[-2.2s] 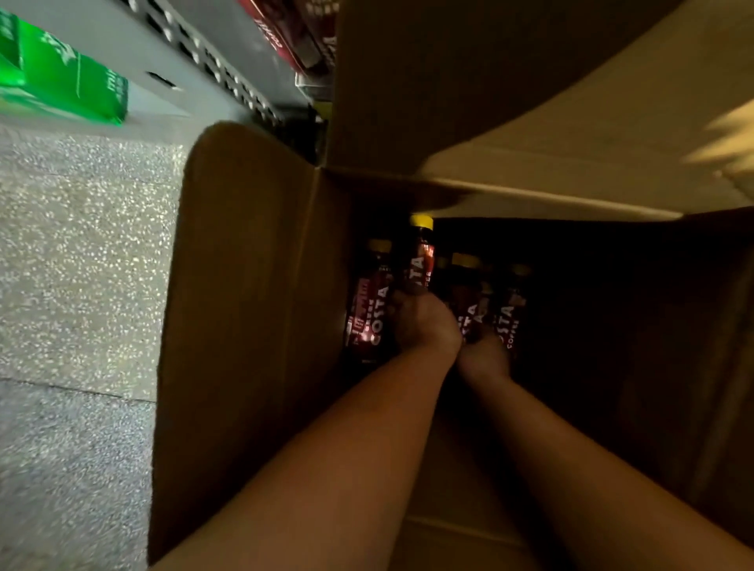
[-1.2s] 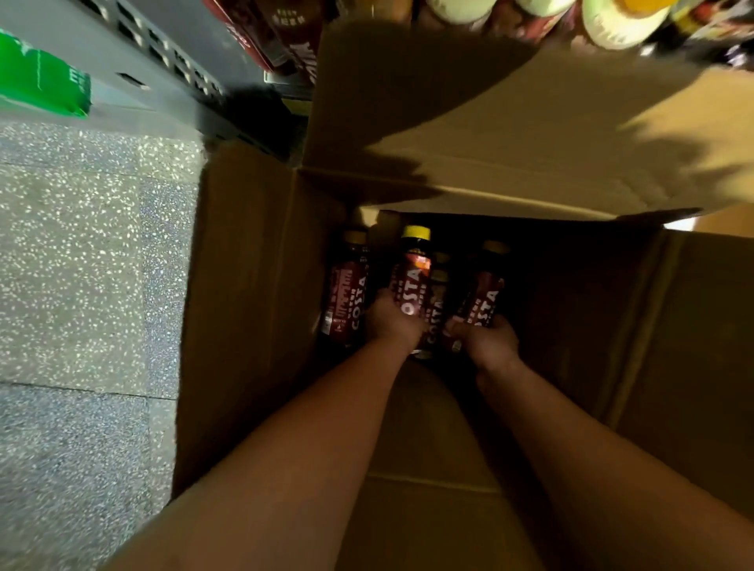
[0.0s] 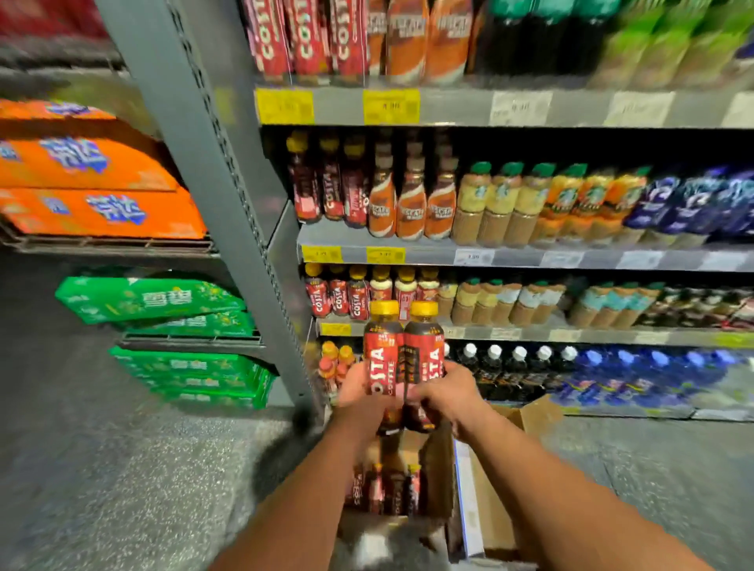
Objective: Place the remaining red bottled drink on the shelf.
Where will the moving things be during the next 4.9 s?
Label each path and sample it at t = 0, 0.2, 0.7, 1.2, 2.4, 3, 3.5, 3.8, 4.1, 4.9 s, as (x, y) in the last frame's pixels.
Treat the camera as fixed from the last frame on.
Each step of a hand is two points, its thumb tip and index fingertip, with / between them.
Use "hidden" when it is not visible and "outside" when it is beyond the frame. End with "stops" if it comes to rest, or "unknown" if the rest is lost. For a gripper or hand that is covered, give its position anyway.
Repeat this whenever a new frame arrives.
red Costa coffee bottle with yellow cap: (383, 363) (373, 329) (345, 250) (324, 199) (335, 207) (324, 200) stops
red Costa coffee bottle with yellow cap: (423, 363) (422, 327) (392, 241) (351, 184) (358, 195) stops
red and purple Costa bottle with yellow cap: (354, 458) (354, 458) (354, 458) (354, 458) (354, 458) (354, 458) (354, 458) (354, 458) (354, 458) (355, 479)
left hand: (405, 408)/(394, 372) (399, 385)/(383, 338) (374, 277)/(355, 248) (337, 215)/(325, 198) (337, 220)/(321, 204) (372, 337)/(370, 335) (381, 428)/(381, 431) (374, 459)/(374, 457) (369, 484)/(357, 473) (368, 494)/(347, 485)
right hand: (402, 401)/(409, 381) (408, 377)/(412, 348) (370, 282)/(387, 258) (338, 208)/(348, 194) (347, 213)/(366, 208) (390, 336)/(394, 335) (416, 429)/(420, 430) (404, 455)/(410, 458) (399, 483)/(408, 481) (400, 497)/(408, 498)

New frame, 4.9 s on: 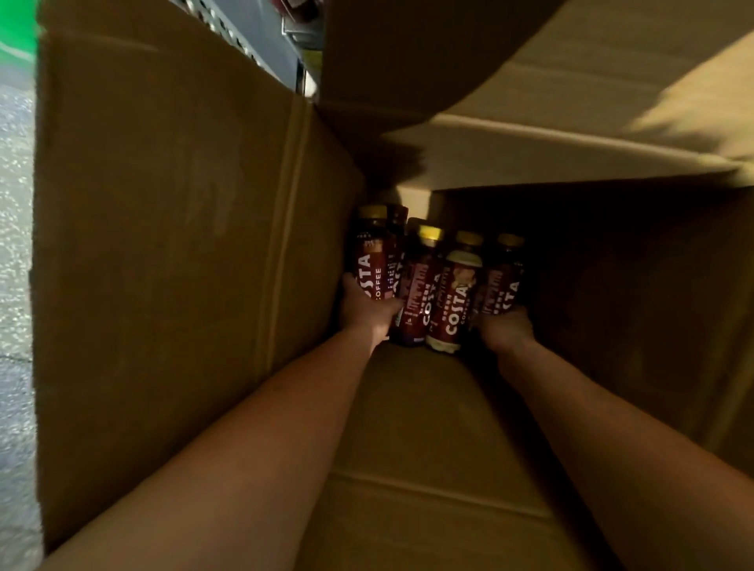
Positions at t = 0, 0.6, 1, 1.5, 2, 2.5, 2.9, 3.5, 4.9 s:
red and purple Costa bottle with yellow cap: (372, 268) (404, 294) hidden hidden hidden hidden hidden hidden hidden
red and purple Costa bottle with yellow cap: (502, 286) (498, 296) (669, 312) hidden hidden hidden hidden hidden hidden
left hand: (401, 300)/(358, 270) (440, 332)/(388, 284) (548, 342)/(415, 243) unknown
right hand: (468, 303)/(482, 299) (474, 321)/(480, 301) (584, 382)/(619, 322) unknown

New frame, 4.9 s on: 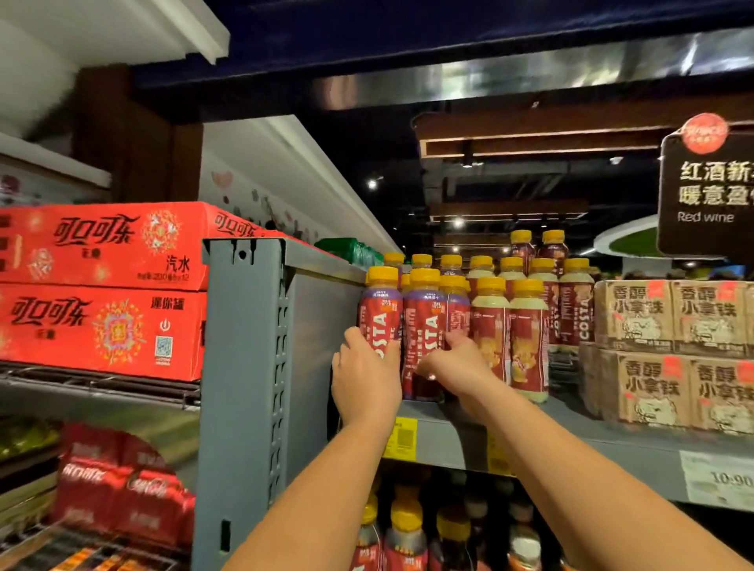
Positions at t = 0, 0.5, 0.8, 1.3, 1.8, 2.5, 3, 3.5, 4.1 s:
left hand: (395, 337)/(364, 336) (376, 349)/(359, 335) (370, 363)/(354, 350) (386, 463)/(380, 451) outside unknown
right hand: (416, 366)/(417, 347) (398, 368)/(422, 350) (391, 367)/(417, 350) (455, 475)/(458, 462) outside unknown

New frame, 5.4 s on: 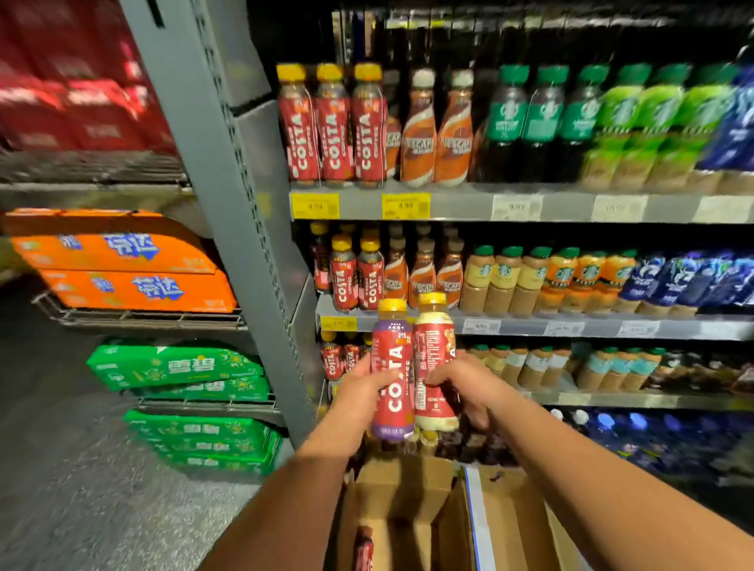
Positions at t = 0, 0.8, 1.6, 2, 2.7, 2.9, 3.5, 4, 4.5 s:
red and purple Costa bottle with yellow cap: (392, 370) (375, 63) outside outside outside outside outside outside outside
red and cream Costa bottle with yellow cap: (435, 363) (452, 19) outside outside outside outside outside outside outside
left hand: (402, 375)/(399, 359) (390, 11)/(390, 12) outside outside outside outside outside outside (362, 249)/(352, 255)
right hand: (426, 387)/(419, 368) (416, 30)/outside outside outside outside outside outside outside (399, 260)/(413, 263)

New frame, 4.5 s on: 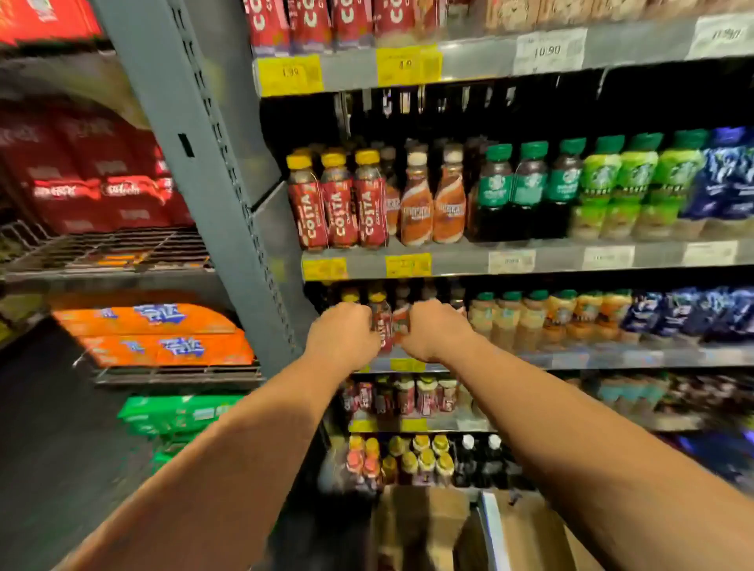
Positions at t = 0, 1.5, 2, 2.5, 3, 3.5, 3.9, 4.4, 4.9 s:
red and purple Costa bottle with red cap: hidden outside outside (409, 546) (410, 469) (445, 353) (452, 223) (405, 21) outside
left hand: (370, 329)/(361, 336) outside outside (422, 563)/(406, 540) (419, 473)/(409, 458) (447, 354)/(444, 338) (455, 220)/(451, 207) (404, 7)/(400, 15) outside
right hand: (404, 336)/(417, 336) outside outside outside/(410, 559) (415, 516)/(412, 478) (440, 403)/(445, 357) (441, 279)/(451, 236) (381, 88)/(401, 58) outside

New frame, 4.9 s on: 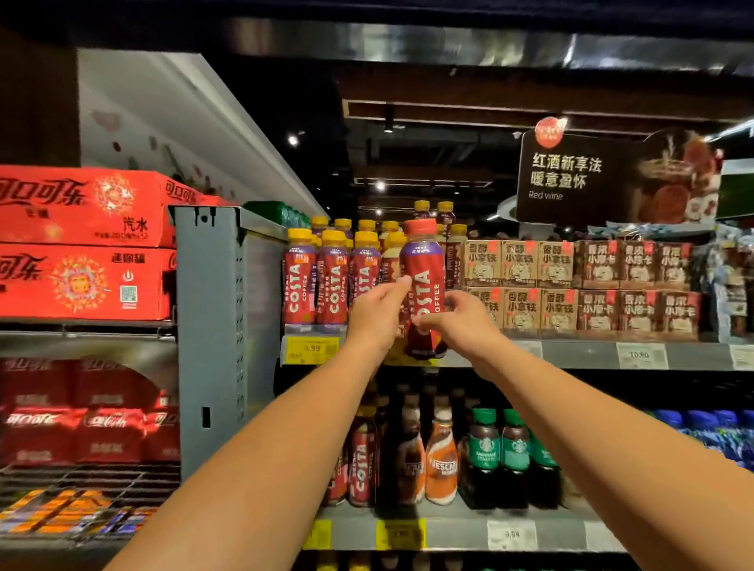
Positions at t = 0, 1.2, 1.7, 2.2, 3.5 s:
red and cream Costa bottle with yellow cap: (394, 264) (394, 264) (394, 264) (403, 282) (391, 278)
red and purple Costa bottle with red cap: (423, 288) (430, 281) (432, 280) (439, 280) (415, 269)
left hand: (409, 273)/(416, 285) (383, 276)/(396, 300) (394, 264)/(405, 294) (402, 251)/(400, 282) (359, 254)/(370, 283)
right hand: (413, 321)/(422, 304) (419, 301)/(434, 296) (426, 300)/(436, 294) (431, 301)/(443, 291) (405, 286)/(415, 274)

